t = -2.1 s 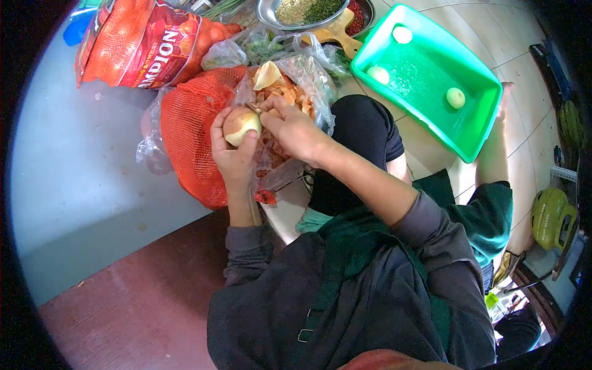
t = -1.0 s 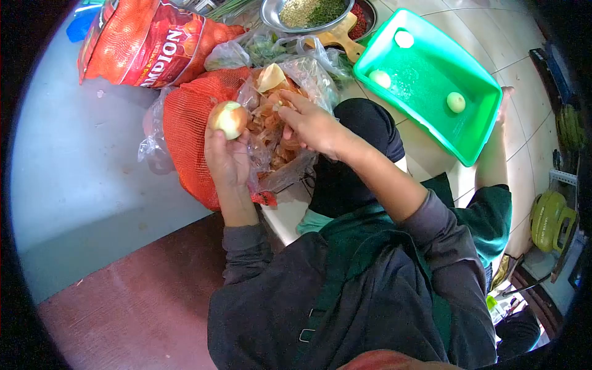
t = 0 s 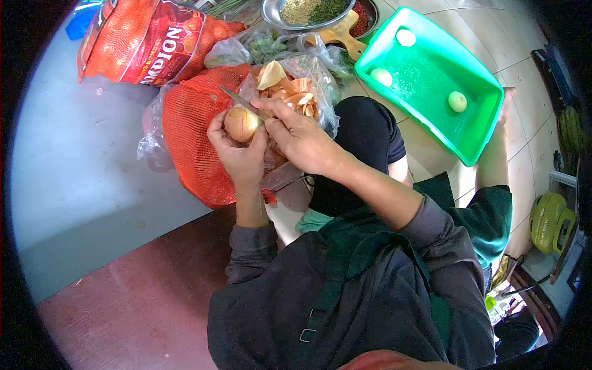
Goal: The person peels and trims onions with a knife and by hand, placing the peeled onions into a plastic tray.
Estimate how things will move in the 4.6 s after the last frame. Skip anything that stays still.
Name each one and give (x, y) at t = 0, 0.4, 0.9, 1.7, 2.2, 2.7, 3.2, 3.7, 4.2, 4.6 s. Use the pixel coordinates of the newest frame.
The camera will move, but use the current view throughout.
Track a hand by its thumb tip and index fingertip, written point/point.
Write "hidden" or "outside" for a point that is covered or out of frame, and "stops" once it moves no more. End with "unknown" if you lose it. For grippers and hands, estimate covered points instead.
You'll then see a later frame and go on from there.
small kitchen knife: (252, 108) (259, 112) (278, 103) (280, 103) (248, 116) (271, 103) (279, 97) (280, 105) (266, 108) (281, 109)
onion: (241, 124) (243, 122) (231, 122) (221, 127) (238, 124) (254, 122) (245, 126) (231, 124) (243, 125) (228, 131)
left hand: (261, 125)/(224, 112) (253, 128)/(226, 110) (213, 128)/(225, 101) (198, 136)/(213, 113) (222, 124)/(234, 107) (226, 128)/(240, 110) (211, 133)/(231, 112) (223, 134)/(221, 109) (243, 135)/(228, 107) (207, 145)/(219, 113)
right hand: (271, 121)/(259, 105) (273, 119)/(263, 105) (284, 110)/(276, 98) (286, 107)/(280, 93) (270, 128)/(255, 108) (283, 112)/(273, 94) (291, 108)/(284, 92) (287, 118)/(286, 109) (276, 116)/(266, 102) (285, 119)/(278, 107)

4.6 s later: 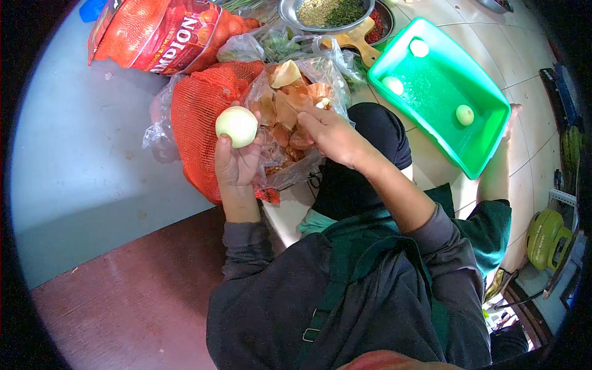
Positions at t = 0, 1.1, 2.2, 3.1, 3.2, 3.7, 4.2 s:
small kitchen knife: (296, 109) (263, 118) (297, 108) (471, 122) (472, 135) (476, 160) (476, 157)
onion: (237, 127) (254, 122) (249, 121) (417, 109) stops
left hand: (219, 140)/(232, 108) (267, 135)/(245, 101) (229, 128)/(248, 99) (209, 142)/(203, 135) (205, 132)/(193, 127) (222, 124)/(218, 121) (233, 105)/(228, 104)
right hand: (300, 119)/(293, 107) (283, 136)/(274, 106) (303, 110)/(294, 99) (455, 118)/(460, 109) (455, 135)/(458, 124) (462, 164)/(464, 155) (464, 166)/(467, 155)

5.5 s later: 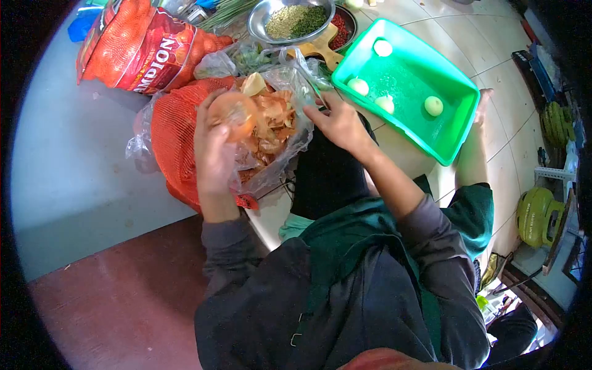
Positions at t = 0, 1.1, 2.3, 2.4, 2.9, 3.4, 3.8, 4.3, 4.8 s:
small kitchen knife: (319, 96) (308, 88) (252, 122) (252, 123) (249, 118) (242, 117) (246, 119) (260, 115) (265, 124)
onion: (232, 116) (256, 111) (232, 119) (232, 120) (233, 126) (229, 128) (230, 128) (225, 125) (193, 130)
left hand: (223, 119)/(222, 90) (267, 119)/(247, 96) (241, 122)/(217, 105) (242, 123)/(217, 107) (245, 126)/(219, 114) (239, 127)/(215, 118) (241, 128)/(217, 118) (206, 131)/(213, 109) (167, 140)/(186, 112)
right hand: (306, 111)/(318, 98) (306, 104)/(314, 97) (270, 134)/(265, 108) (269, 135)/(264, 107) (260, 125)/(263, 107) (255, 127)/(255, 113) (256, 128)/(252, 115) (263, 120)/(260, 113) (266, 124)/(268, 114)

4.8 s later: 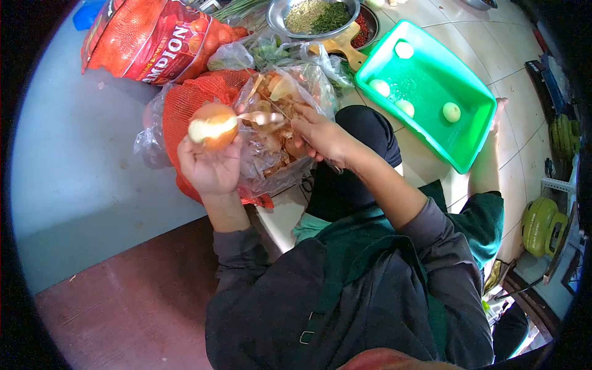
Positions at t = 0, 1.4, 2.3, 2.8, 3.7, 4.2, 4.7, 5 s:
small kitchen knife: (290, 123) (266, 105) (294, 103) (281, 116) (258, 127) stops
onion: (214, 127) (258, 128) (217, 140) (233, 131) (240, 135) stops
left hand: (184, 137)/(206, 106) (243, 123)/(247, 109) (189, 139)/(213, 113) (218, 131)/(228, 114) (242, 134)/(232, 116) (249, 135)/(232, 119) stops
right hand: (293, 123)/(293, 112) (280, 119)/(281, 107) (300, 112)/(302, 101) (287, 129)/(284, 116) (268, 135)/(269, 123) (263, 128)/(265, 124) (263, 129)/(262, 124) (265, 133)/(264, 126)

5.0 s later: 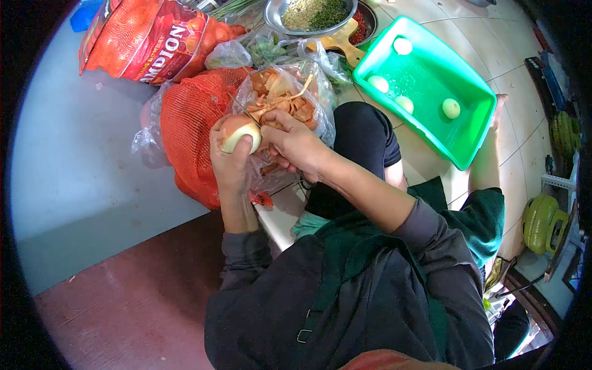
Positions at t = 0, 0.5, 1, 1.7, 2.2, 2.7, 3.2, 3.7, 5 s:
small kitchen knife: (255, 121) (257, 119) (259, 111) (270, 123) (249, 115) (250, 113) (271, 103) (278, 104) (259, 128)
onion: (240, 134) (240, 134) (239, 139) (212, 131) (232, 125) (240, 126) (243, 125) (226, 127) (252, 129)
left hand: (245, 133)/(229, 116) (237, 136)/(240, 115) (226, 143)/(238, 117) (179, 144)/(205, 111) (236, 135)/(216, 107) (263, 130)/(225, 108) (247, 137)/(230, 106) (211, 134)/(222, 110) (265, 139)/(246, 107)
right hand: (262, 130)/(261, 123) (266, 127)/(265, 120) (270, 120)/(272, 107) (275, 131)/(277, 130) (268, 128)/(261, 108) (272, 127)/(262, 105) (282, 112)/(275, 98) (287, 111)/(281, 99) (280, 137)/(263, 109)

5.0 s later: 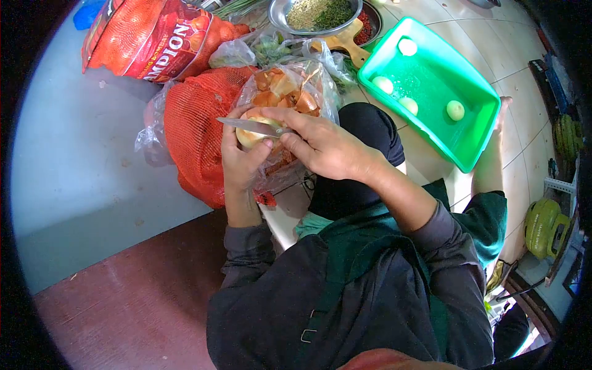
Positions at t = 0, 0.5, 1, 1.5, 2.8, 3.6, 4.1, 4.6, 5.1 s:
small kitchen knife: (264, 129) (263, 125) (272, 117) (267, 124) (285, 106) (263, 114) (288, 106) (262, 116) (261, 123)
onion: (256, 129) (256, 130) (261, 131) (257, 129) (229, 129) (250, 129) (244, 129) (251, 127) (256, 128)
left hand: (269, 139)/(251, 106) (271, 138)/(250, 108) (274, 138)/(252, 110) (270, 139)/(250, 103) (208, 141)/(222, 105) (241, 125)/(248, 111) (221, 139)/(238, 108) (267, 135)/(241, 107) (275, 137)/(247, 107)
right hand: (284, 138)/(267, 110) (289, 137)/(272, 113) (291, 125)/(277, 107) (289, 131)/(275, 111) (296, 119)/(289, 106) (283, 128)/(272, 104) (296, 114)/(294, 105) (284, 131)/(273, 107) (286, 136)/(273, 113)

